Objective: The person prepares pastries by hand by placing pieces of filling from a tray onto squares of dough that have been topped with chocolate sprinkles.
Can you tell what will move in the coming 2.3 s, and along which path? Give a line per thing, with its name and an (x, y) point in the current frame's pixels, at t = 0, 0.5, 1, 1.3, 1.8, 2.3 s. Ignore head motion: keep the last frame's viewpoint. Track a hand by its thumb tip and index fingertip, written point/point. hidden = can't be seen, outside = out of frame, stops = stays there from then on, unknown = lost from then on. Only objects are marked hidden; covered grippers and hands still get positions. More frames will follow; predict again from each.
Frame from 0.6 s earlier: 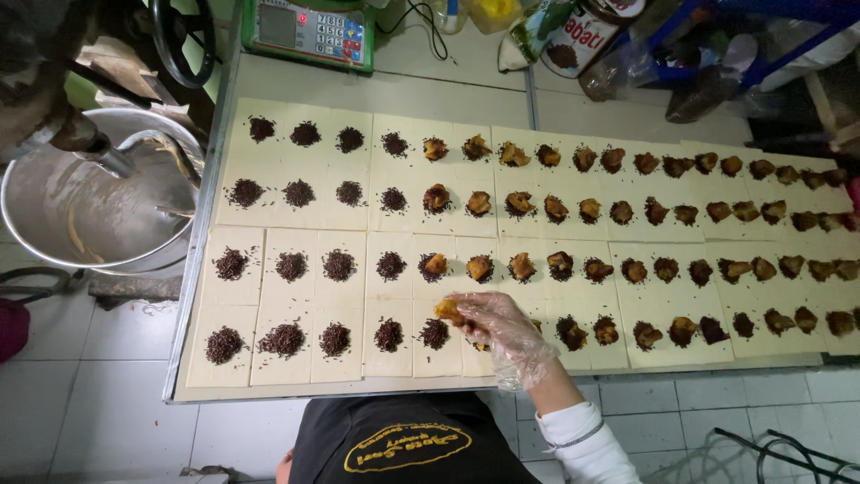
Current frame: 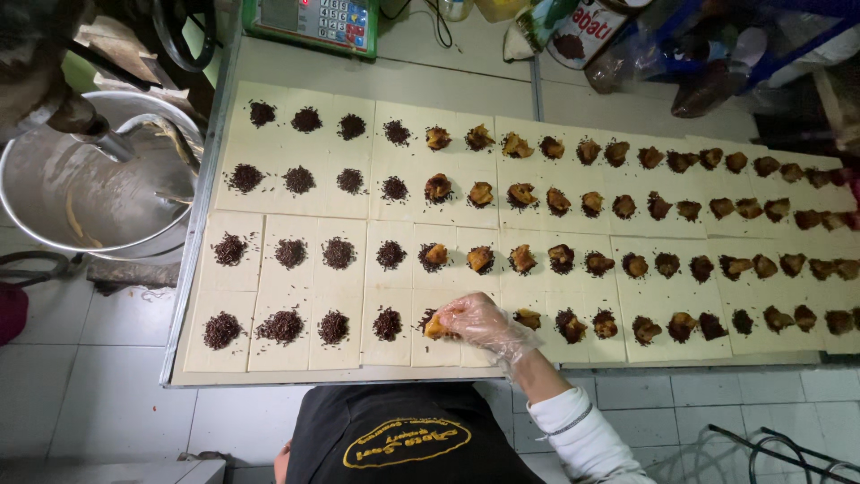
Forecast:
golden-brown filling piece: hidden (451, 317) (469, 309) (455, 306) (408, 314) (387, 322)
right hand: (439, 323)/(430, 324) (436, 333)/(441, 322) (457, 332)/(458, 298) (456, 312)/(452, 300) (414, 317)/(409, 309) (391, 317)/(392, 317)

